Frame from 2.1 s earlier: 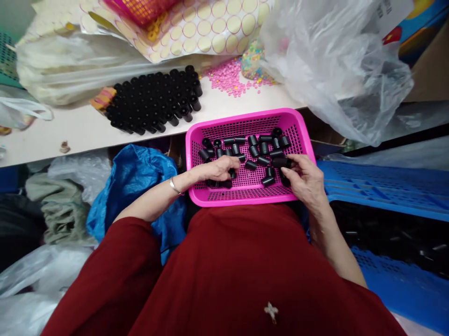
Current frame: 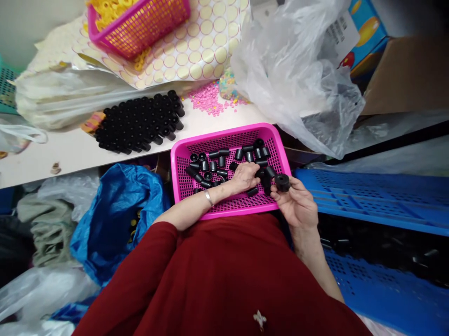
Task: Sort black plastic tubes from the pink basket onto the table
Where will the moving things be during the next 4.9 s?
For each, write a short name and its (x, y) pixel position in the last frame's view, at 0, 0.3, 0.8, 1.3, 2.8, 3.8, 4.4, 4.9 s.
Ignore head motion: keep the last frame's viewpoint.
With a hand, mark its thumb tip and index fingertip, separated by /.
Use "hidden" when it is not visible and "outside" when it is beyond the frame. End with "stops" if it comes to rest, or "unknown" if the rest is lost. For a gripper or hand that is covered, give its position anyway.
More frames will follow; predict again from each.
black plastic tube: hidden (258, 175) (261, 172) (259, 175) (159, 156) (142, 145) hidden hidden
wide black plastic tube: (282, 182) (279, 181) (281, 182) (279, 188) (257, 175) hidden hidden hidden
left hand: (257, 179)/(257, 176) (264, 186)/(253, 176) (267, 181)/(264, 176) (267, 180)/(256, 176) (169, 153)/(164, 153) (161, 142)/(154, 140) (245, 187)/(246, 188) (243, 180)/(245, 170)
right hand: (287, 186)/(285, 178) (283, 186)/(284, 179) (274, 186)/(283, 174) (267, 192)/(288, 184) (252, 182)/(255, 174) (264, 164)/(257, 161) (263, 184)/(259, 182) (255, 186)/(257, 179)

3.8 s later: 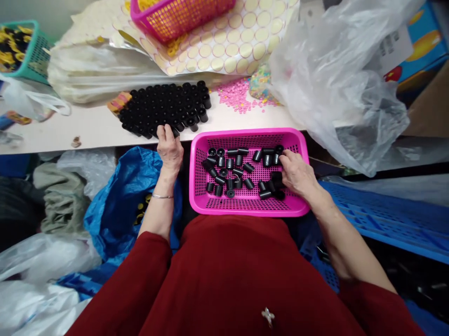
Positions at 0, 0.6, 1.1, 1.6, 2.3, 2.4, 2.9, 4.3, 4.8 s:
black plastic tube: hidden hidden (260, 173) (264, 183) (263, 174) (263, 182) (269, 184) (123, 145) (125, 139)
wide black plastic tube: hidden (277, 179) (276, 184) (289, 182) (291, 182) (288, 184) (284, 188) (271, 189) (271, 190)
left hand: (185, 130)/(176, 127) (259, 189)/(259, 190) (263, 182)/(265, 172) (272, 194)/(272, 180) (272, 178)/(268, 173) (272, 174)/(264, 173) (277, 175)/(258, 176) (132, 135)/(121, 140) unknown
right hand: (285, 168)/(277, 165) (279, 189)/(274, 186) (273, 189)/(275, 182) (281, 188)/(291, 174) (285, 186)/(296, 177) (280, 188)/(294, 178) (273, 192)/(284, 182) (265, 181)/(267, 178) (269, 180)/(268, 180)

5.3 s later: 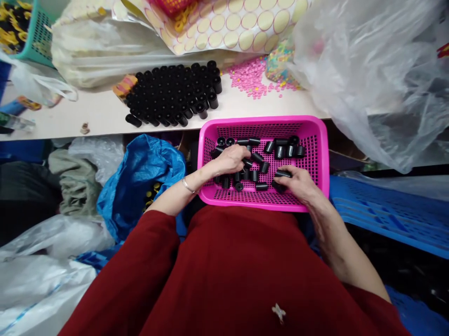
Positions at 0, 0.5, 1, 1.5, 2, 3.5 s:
black plastic tube: hidden hidden hidden hidden (296, 156) (290, 171)
wide black plastic tube: (282, 177) (290, 176) (296, 177) (281, 181) (310, 178) (313, 175)
left hand: (243, 163)/(245, 161) (256, 164)/(258, 164) (256, 167)/(261, 167) (289, 157)/(305, 144) (297, 157)/(301, 154) (289, 173)/(295, 169)
right hand: (273, 177)/(274, 174) (295, 163)/(296, 166) (303, 175)/(303, 169) (282, 175)/(288, 164) (321, 174)/(315, 168) (317, 175)/(322, 174)

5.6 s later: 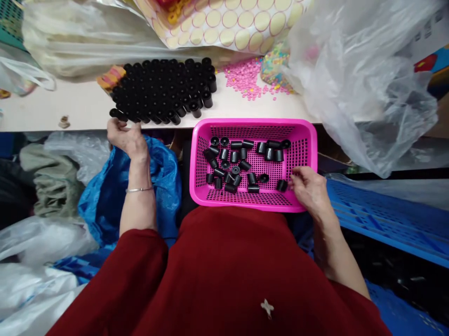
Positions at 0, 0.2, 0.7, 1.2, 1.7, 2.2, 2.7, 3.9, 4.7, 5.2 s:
right hand: (290, 174)/(286, 172) (279, 181)/(279, 180) (270, 187)/(267, 181) (269, 183)/(273, 179) (262, 185)/(258, 179) (277, 177)/(283, 166) (280, 180)/(273, 169) (256, 171)/(254, 169) (297, 173)/(308, 164) (296, 178)/(301, 173)

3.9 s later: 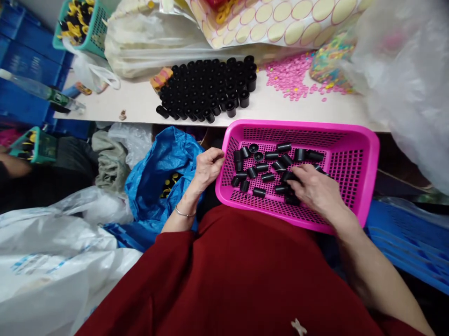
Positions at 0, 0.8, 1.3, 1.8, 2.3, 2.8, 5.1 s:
left hand: (224, 158)/(225, 160) (238, 181)/(246, 178) (240, 163)/(237, 151) (239, 187)/(241, 187) (275, 178)/(275, 173) (336, 184)/(332, 175) (277, 105)/(280, 100)
right hand: (288, 179)/(285, 177) (341, 189)/(359, 181) (339, 194)/(346, 189) unknown

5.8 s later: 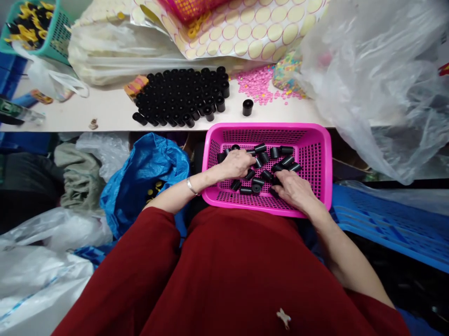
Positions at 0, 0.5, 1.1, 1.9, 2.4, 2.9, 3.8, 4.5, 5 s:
handful of black plastic tubes: hidden hidden hidden (280, 182) (288, 184) (305, 187) (300, 182) hidden hidden
left hand: (246, 164)/(248, 168) (249, 165)/(255, 167) (248, 166)/(254, 164) (246, 190)/(256, 191) (260, 200)/(261, 191) unknown
right hand: (274, 185)/(272, 180) (272, 181)/(274, 178) (261, 185)/(256, 180) (274, 186)/(273, 178) (279, 178)/(282, 179) (303, 165)/(288, 173) (302, 176)/(297, 178) (320, 181)/(331, 179) (322, 191)/(330, 186)

